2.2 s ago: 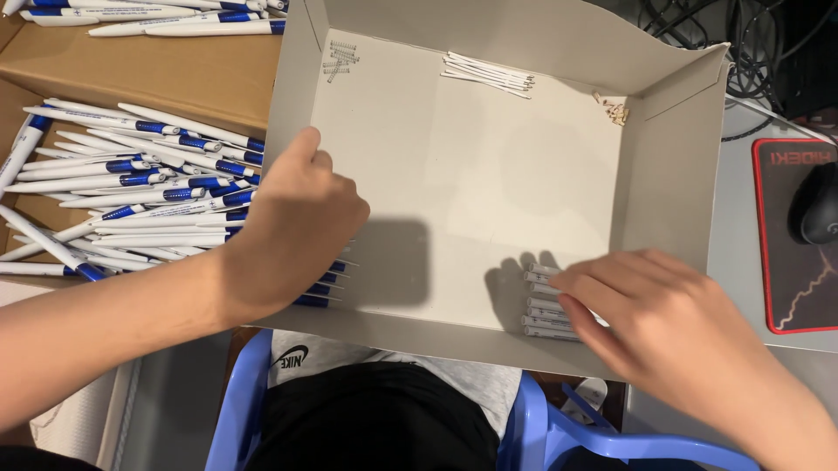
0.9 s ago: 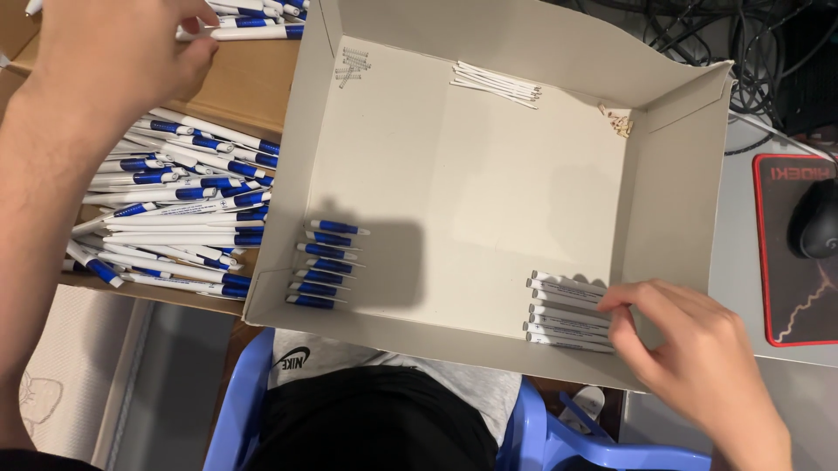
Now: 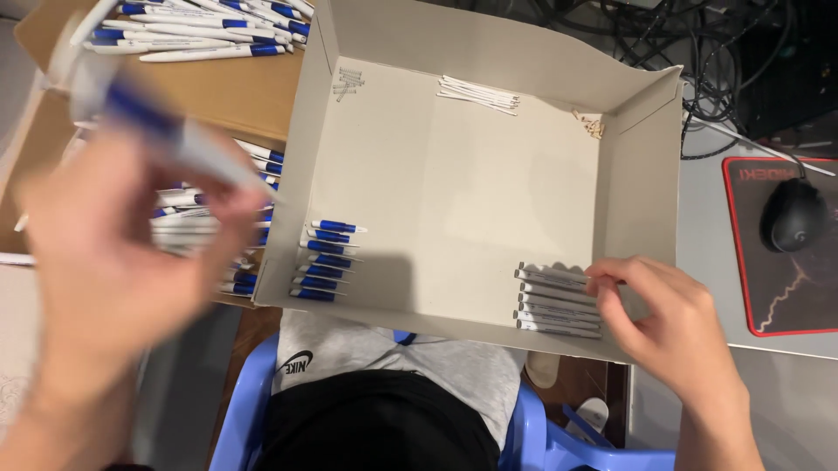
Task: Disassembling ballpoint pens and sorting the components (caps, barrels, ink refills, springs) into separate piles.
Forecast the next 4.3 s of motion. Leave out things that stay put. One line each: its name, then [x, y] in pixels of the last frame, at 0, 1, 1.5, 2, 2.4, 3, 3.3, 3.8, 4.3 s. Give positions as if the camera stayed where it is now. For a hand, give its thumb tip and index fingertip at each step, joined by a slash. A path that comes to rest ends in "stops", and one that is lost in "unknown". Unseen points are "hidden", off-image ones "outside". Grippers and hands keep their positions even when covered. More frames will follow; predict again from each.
white pen barrel: [220, 157] [477, 246] [473, 244] [470, 246] [474, 241] [469, 248] [469, 252] [465, 271] [480, 277]
blue pen cap with white clip: [131, 105] [420, 248] [414, 240] [416, 243] [421, 238] [420, 242] [417, 248] [408, 268] [418, 274]
left hand: [260, 179]/[250, 174] [430, 261]/[432, 244] [430, 265]/[433, 236] [425, 257]/[422, 249] [422, 255]/[428, 235] [425, 256]/[435, 238] [429, 258]/[433, 245] [425, 280]/[429, 276] [432, 289]/[432, 292]
right hand: [608, 282]/[593, 282] [515, 250]/[499, 238] [504, 249]/[490, 238] [496, 253]/[490, 237] [506, 248]/[492, 240] [497, 257]/[492, 258] [502, 258]/[494, 262] [511, 264]/[492, 268] [528, 273]/[511, 276]

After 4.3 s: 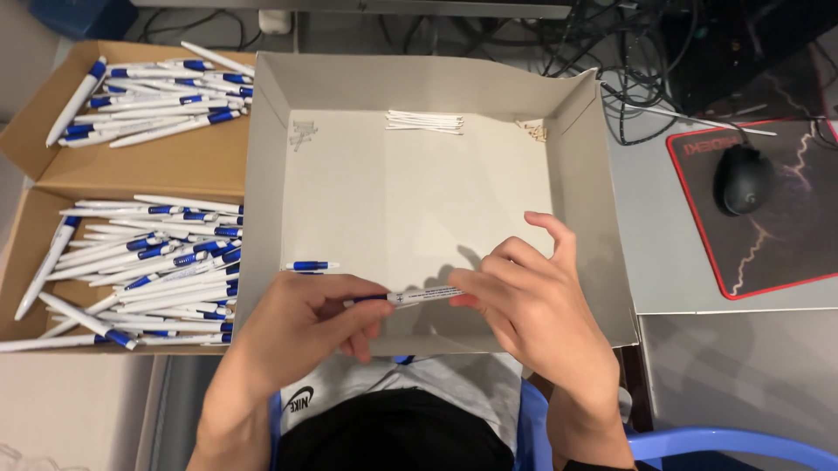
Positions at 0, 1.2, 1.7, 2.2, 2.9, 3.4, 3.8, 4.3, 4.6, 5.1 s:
white pen barrel: [429, 293] [430, 276] [426, 278] stops
blue pen cap with white clip: [372, 300] [376, 282] [376, 283] [378, 285] stops
left hand: [387, 311]/[391, 313] [382, 291]/[389, 297] [380, 291]/[390, 296] [380, 290]/[389, 297] [382, 292]/[393, 296] [382, 292]/[393, 296] [382, 294]/[392, 299] [383, 296]/[393, 293] stops
right hand: [472, 282]/[455, 287] [451, 275]/[449, 270] [447, 279]/[445, 273] [446, 283]/[442, 277] [443, 287]/[446, 281] [443, 286]/[448, 281] [444, 286]/[448, 285] [444, 288]/[448, 285] [441, 288]/[440, 278] [443, 285]/[442, 282]

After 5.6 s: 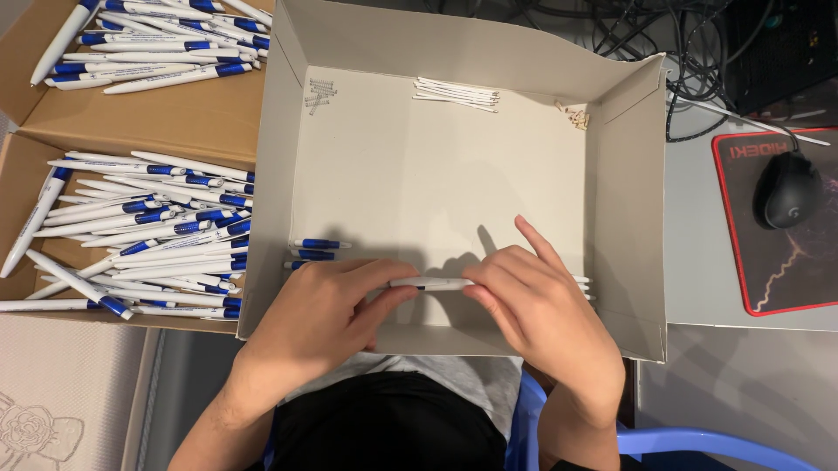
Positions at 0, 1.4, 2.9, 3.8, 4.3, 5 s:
white pen barrel: [450, 284] [457, 274] [512, 265] [498, 269] stops
blue pen cap with white clip: [405, 283] [413, 277] [453, 132] [428, 159] [416, 171] hidden
left hand: [407, 294]/[415, 284] [402, 288]/[404, 290] [443, 140]/[445, 148] [548, 104]/[582, 115] [374, 157]/[381, 165] [295, 236]/[308, 252]
right hand: [470, 287]/[467, 282] [475, 277]/[472, 272] [525, 279]/[516, 265] [517, 280]/[509, 263] [513, 281]/[505, 265] [508, 287]/[499, 267]

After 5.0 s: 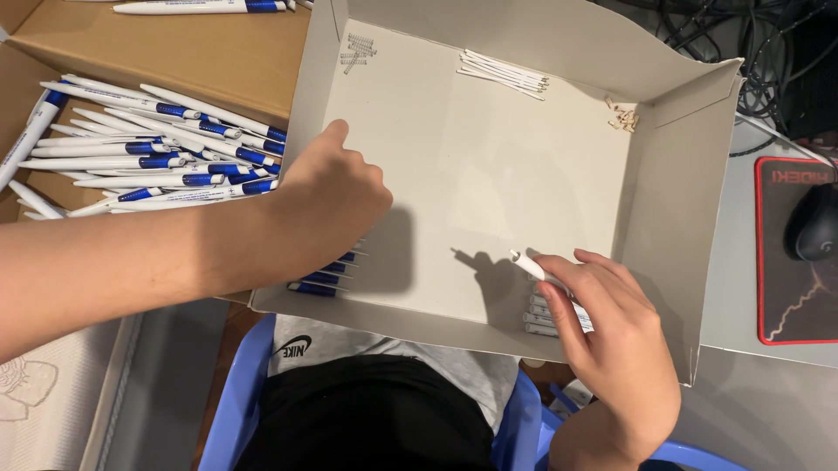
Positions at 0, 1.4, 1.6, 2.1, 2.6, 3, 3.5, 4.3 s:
white pen barrel: [534, 268] [505, 284] [510, 284] [548, 279] [599, 269] [559, 273] [558, 269] hidden
thin white ink refill: hidden [473, 282] [473, 284] [474, 274] [452, 249] [435, 246] [435, 245] [477, 262]
small metal spring: hidden hidden hidden hidden [502, 250] [479, 253] [480, 251] [524, 273]
left hand: [316, 203]/[329, 223] [475, 289]/[486, 287] [464, 284]/[483, 279] [427, 279]/[444, 279] [387, 251]/[398, 253] [374, 240]/[379, 243] [373, 240]/[378, 246] [416, 241]/[418, 250]
right hand: [548, 287]/[540, 265] [539, 279]/[525, 271] [538, 281]/[532, 274] [567, 278]/[567, 272] [611, 278]/[612, 260] [582, 299]/[587, 300] [573, 307]/[586, 300] [542, 282]/[541, 284]

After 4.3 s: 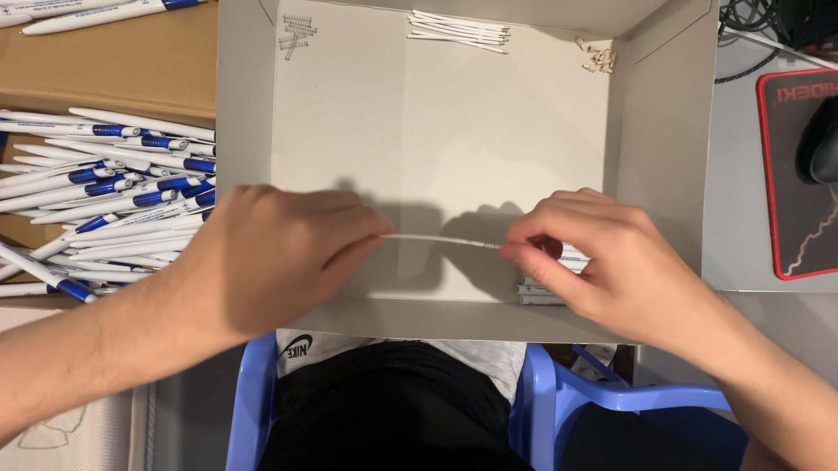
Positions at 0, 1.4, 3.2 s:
thin white ink refill: [439, 239] [379, 179] hidden
small metal spring: [488, 245] [305, 45] [305, 45]
left hand: [370, 227]/[377, 235] [289, 182]/[289, 199] [80, 26]/[57, 56]
right hand: [511, 252]/[511, 253] [345, 13]/[353, 64] [487, 57]/[503, 70]

